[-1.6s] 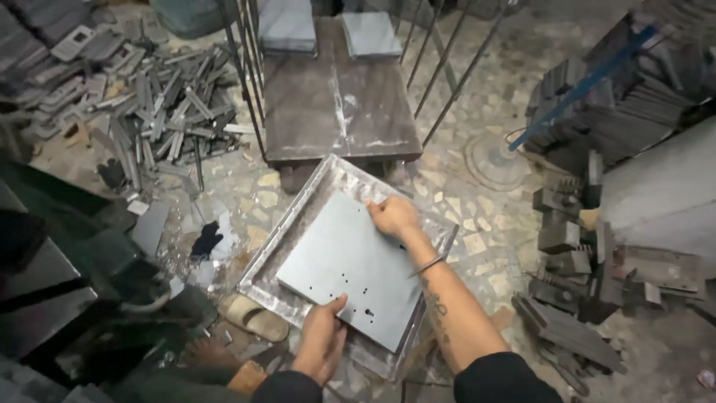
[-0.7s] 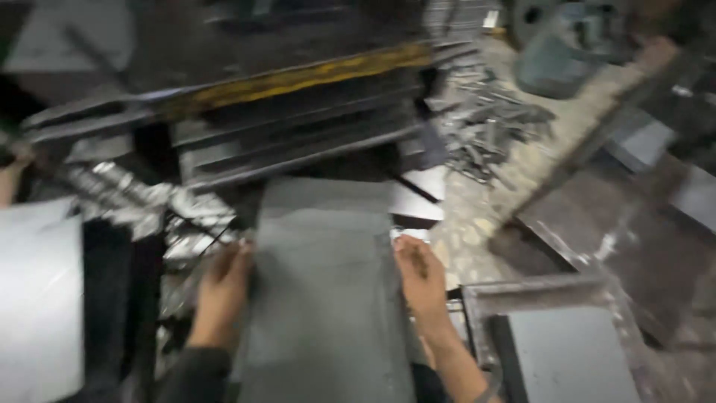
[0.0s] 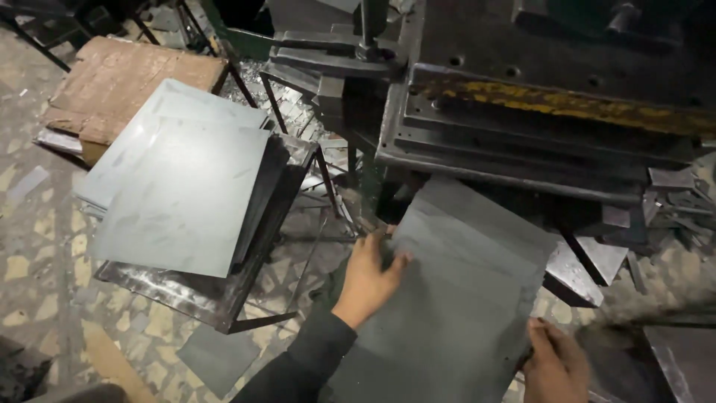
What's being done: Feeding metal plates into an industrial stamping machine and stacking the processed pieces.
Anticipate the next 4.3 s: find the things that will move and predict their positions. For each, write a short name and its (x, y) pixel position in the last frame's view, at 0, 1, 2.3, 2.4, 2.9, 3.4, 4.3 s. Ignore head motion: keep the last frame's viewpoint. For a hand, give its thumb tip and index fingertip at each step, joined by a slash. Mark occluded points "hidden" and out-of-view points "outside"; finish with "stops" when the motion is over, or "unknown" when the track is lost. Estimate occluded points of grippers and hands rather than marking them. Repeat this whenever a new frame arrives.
bundle of punched metal plates: (442, 319) (440, 354) (539, 383) (526, 383) (504, 350) (506, 326) outside
left hand: (405, 254)/(388, 229) (406, 267)/(386, 236) (459, 384)/(457, 294) (464, 387)/(456, 272) (421, 324)/(429, 299) (444, 321)/(441, 296) outside/(530, 398)
right hand: (534, 325)/(533, 322) (535, 355)/(548, 340) outside/(618, 391) (626, 395)/(646, 351) (554, 362)/(564, 343) (566, 381)/(575, 364) outside

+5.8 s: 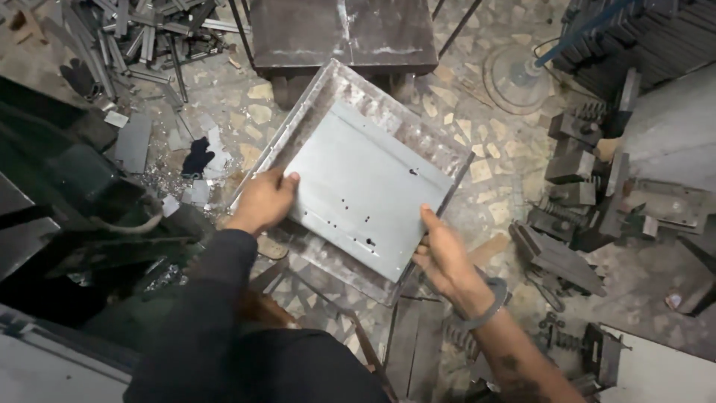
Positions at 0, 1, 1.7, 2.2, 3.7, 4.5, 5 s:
bundle of punched metal plates: (369, 190) (373, 197) (386, 220) (386, 231) (290, 280) stops
bundle of punched metal plates: (45, 375) (45, 375) (45, 375) (45, 375) outside outside outside
left hand: (295, 175)/(288, 177) (379, 254)/(389, 253) (368, 276)/(374, 271) (319, 306)/(327, 293) outside outside outside
right hand: (426, 209)/(411, 218) (413, 143)/(429, 159) (305, 226)/(305, 189) (317, 218)/(321, 198) (174, 266)/(175, 249) (166, 346)/(155, 304) (290, 374)/(277, 327)

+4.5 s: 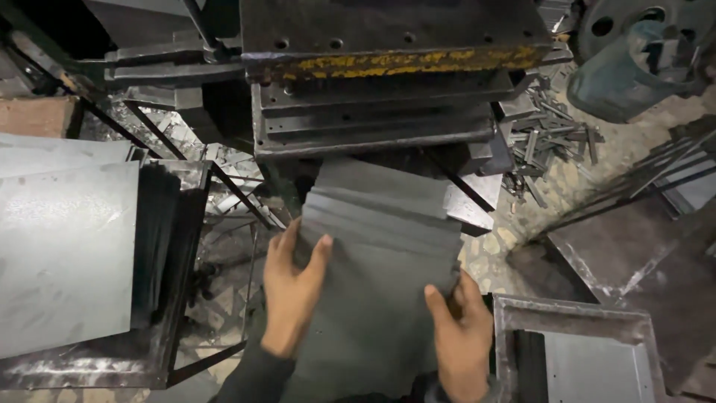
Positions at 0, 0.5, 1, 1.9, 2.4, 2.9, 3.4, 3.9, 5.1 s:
bundle of punched metal plates: (375, 302) (369, 336) (364, 380) (404, 295) (395, 312) (395, 251) outside (559, 390) (591, 393)
left hand: (325, 242)/(297, 221) (302, 331)/(272, 289) (323, 390)/(307, 348) (360, 336)/(308, 202) (299, 286)/(321, 277) (332, 256)/(312, 250) (591, 386)/(567, 388) (499, 375)/(486, 381) (552, 304)/(534, 285)
right hand: (429, 291)/(445, 266) (430, 399)/(461, 365) (452, 402)/(424, 372) (468, 279)/(501, 227) (482, 332)/(449, 292) (442, 273)/(445, 271) outside (591, 385)/(602, 399) outside

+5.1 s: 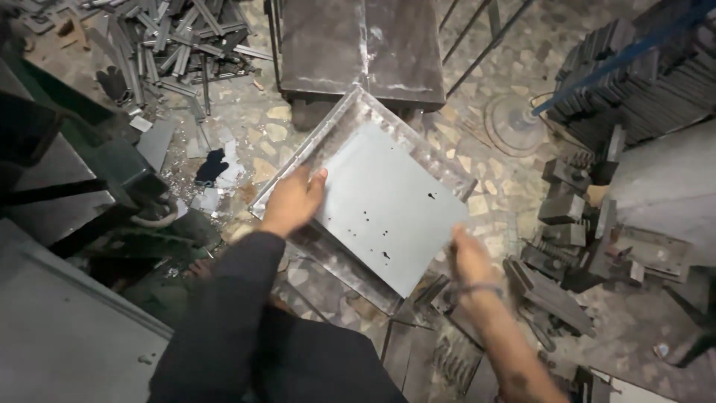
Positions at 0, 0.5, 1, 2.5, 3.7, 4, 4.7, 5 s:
bundle of punched metal plates: (386, 209) (387, 203) (386, 198) (382, 226) (148, 375) stops
bundle of punched metal plates: (62, 336) (62, 336) (62, 336) (62, 336) (121, 354) (117, 361) (72, 400) outside
left hand: (321, 170)/(305, 164) (326, 172)/(314, 178) (330, 233)/(341, 253) (322, 200)/(349, 195) (3, 361)/(12, 356) (35, 366)/(27, 359) outside outside
right hand: (458, 221)/(446, 228) (434, 226)/(418, 236) (448, 162)/(463, 162) (380, 127)/(394, 140) (153, 250)/(160, 239) (143, 274)/(151, 255) (183, 313)/(189, 271) (201, 328)/(203, 282)

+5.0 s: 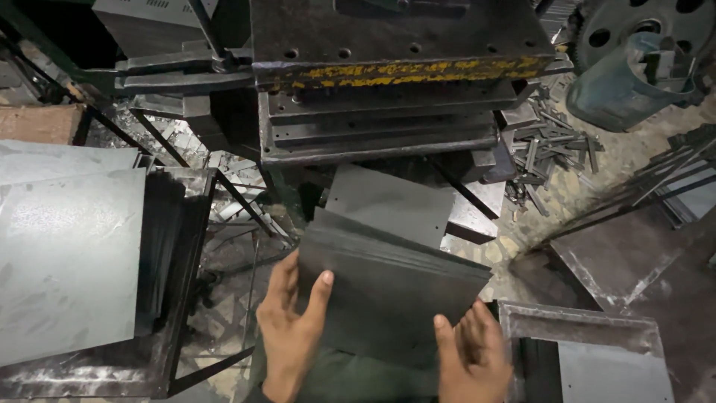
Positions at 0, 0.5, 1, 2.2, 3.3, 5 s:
bundle of punched metal plates: (389, 293) (379, 337) (416, 295) (444, 272) outside (657, 397)
left hand: (327, 276)/(304, 248) (319, 334)/(305, 305) (341, 288)/(341, 271) (390, 264)/(382, 252) (534, 382)/(522, 397) (508, 369)/(506, 335)
right hand: (440, 322)/(471, 300) (442, 361)/(468, 329) (482, 315)/(481, 293) (477, 297)/(476, 297) (637, 371)/(636, 388) outside

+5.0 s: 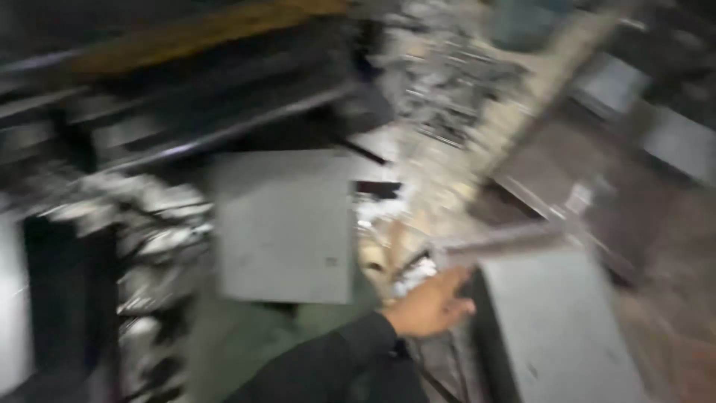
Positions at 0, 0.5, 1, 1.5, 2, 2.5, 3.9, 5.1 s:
square gray metal plate: (11, 302) (11, 302) outside (103, 238) (257, 123) (262, 105) (280, 105) (362, 241)
left hand: (469, 307)/(466, 274) (146, 244)/(122, 223) (92, 307)/(19, 282) (14, 305)/(28, 289) (199, 168)/(206, 169) (205, 144)/(224, 145) (164, 179)/(183, 173) (266, 230)/(284, 233)

